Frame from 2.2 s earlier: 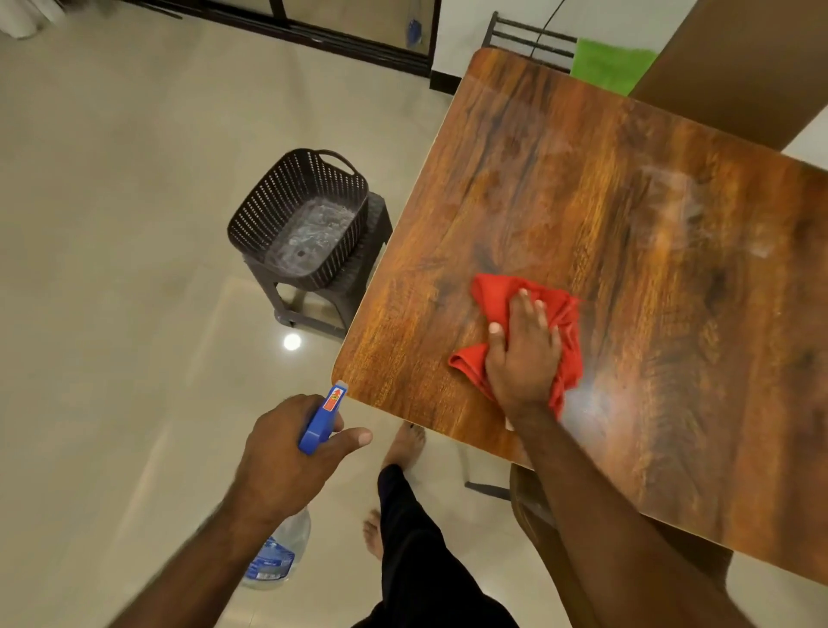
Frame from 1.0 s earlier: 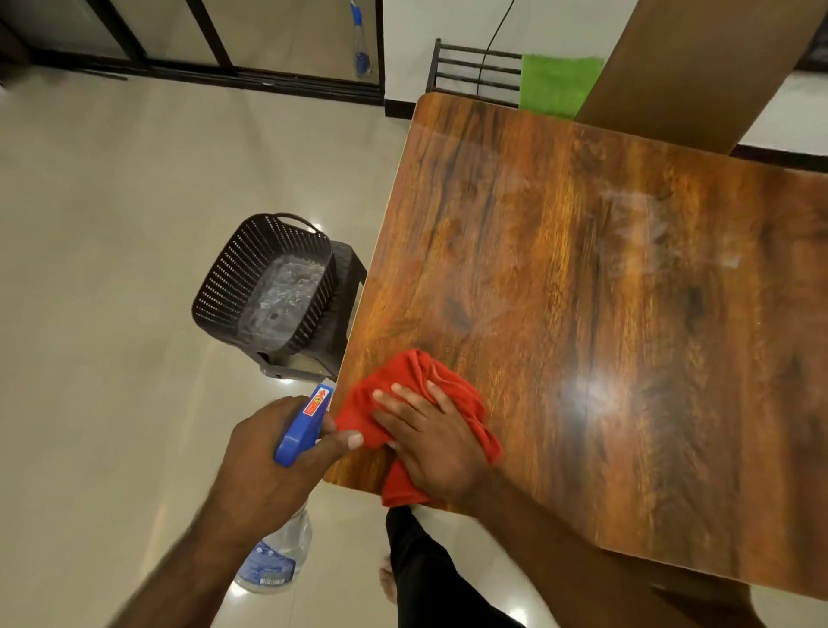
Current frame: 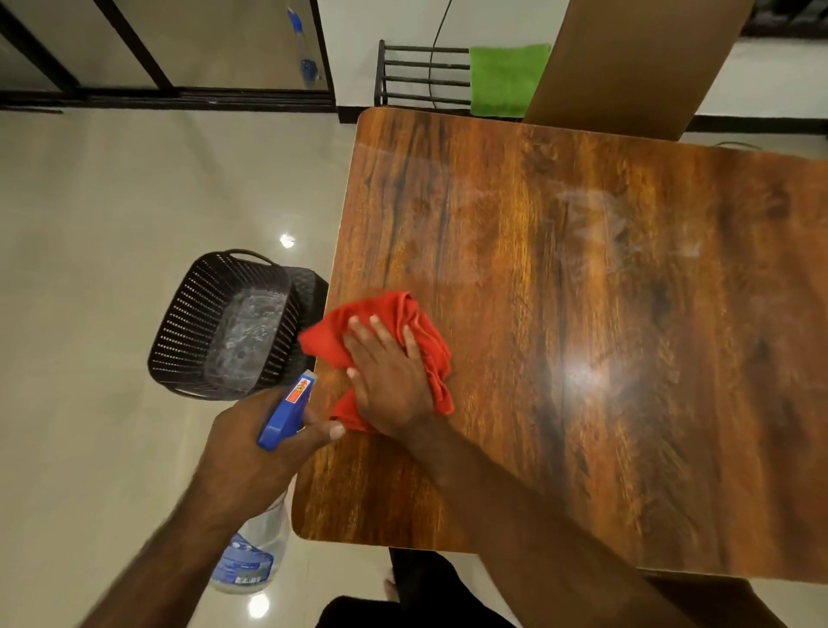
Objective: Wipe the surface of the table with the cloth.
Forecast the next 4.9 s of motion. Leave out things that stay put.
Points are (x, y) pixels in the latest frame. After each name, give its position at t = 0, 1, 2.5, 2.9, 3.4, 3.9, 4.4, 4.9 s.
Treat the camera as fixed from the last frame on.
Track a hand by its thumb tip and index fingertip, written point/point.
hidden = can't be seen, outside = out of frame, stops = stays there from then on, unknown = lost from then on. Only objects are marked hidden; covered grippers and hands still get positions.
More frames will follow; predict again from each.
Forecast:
red cloth: (382, 359) (404, 271) (654, 381) (708, 346) (634, 219) (632, 253) (493, 230) (518, 217)
clear spray bottle with blue nozzle: (261, 499) (197, 406) (401, 342) (450, 331) (478, 295) (449, 288) (327, 298) (256, 284)
left hand: (340, 419)/(313, 424) (280, 351)/(257, 355) (492, 312)/(451, 317) (538, 318)/(497, 311) (562, 270)/(512, 280) (522, 264)/(487, 268) (400, 239)/(366, 257) (328, 227)/(302, 255)
right hand: (352, 367)/(350, 327) (378, 261)/(396, 232) (639, 367)/(669, 352) (697, 328)/(732, 320) (614, 205)/(633, 185) (615, 248)/(631, 221) (469, 222)/(482, 193) (498, 202)/(524, 182)

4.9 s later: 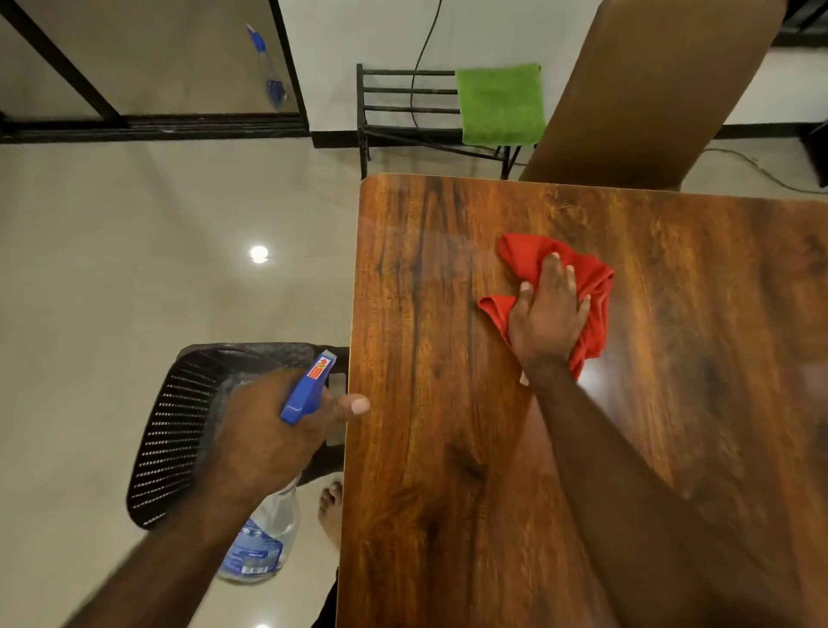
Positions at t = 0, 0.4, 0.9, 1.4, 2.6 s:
red cloth: (552, 299) (388, 267) (415, 192) (375, 230) outside
clear spray bottle with blue nozzle: (274, 487) (234, 431) (182, 400) (180, 446) outside
left hand: (360, 392)/(324, 416) (326, 357)/(299, 372) (275, 337)/(253, 351) (272, 373)/(251, 384) outside
right hand: (530, 283)/(556, 258) (357, 264)/(366, 226) (386, 179)/(396, 163) (332, 245)/(332, 224) outside

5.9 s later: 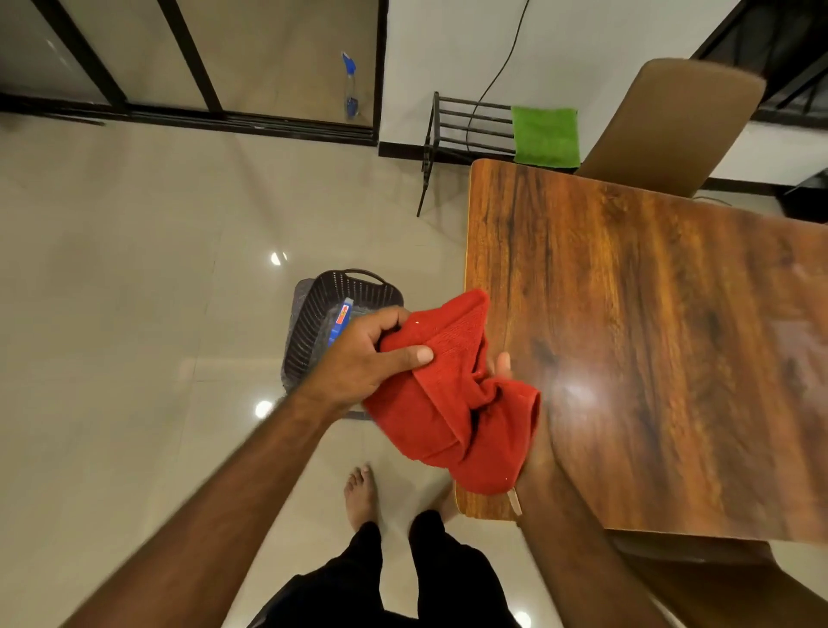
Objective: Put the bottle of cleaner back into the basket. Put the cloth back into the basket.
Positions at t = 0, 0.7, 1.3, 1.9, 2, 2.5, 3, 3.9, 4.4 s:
red cloth: (453, 392) (464, 353) (479, 310) (503, 332) (505, 338) (481, 343) (505, 340) (428, 303) (363, 298)
left hand: (431, 354)/(427, 335) (403, 348)/(388, 340) (434, 305)/(420, 288) (462, 336)/(459, 270) (470, 349)/(469, 291) (472, 362)/(471, 297) (508, 384)/(520, 288) (423, 300)/(418, 285) (356, 296)/(352, 285)
right hand: (488, 340)/(450, 349) (518, 329)/(542, 260) (526, 281)/(575, 236) (528, 289)/(574, 217) (541, 274)/(574, 207) (504, 329)/(549, 291) (517, 326)/(511, 305) (431, 272)/(462, 252) (395, 283)/(419, 275)

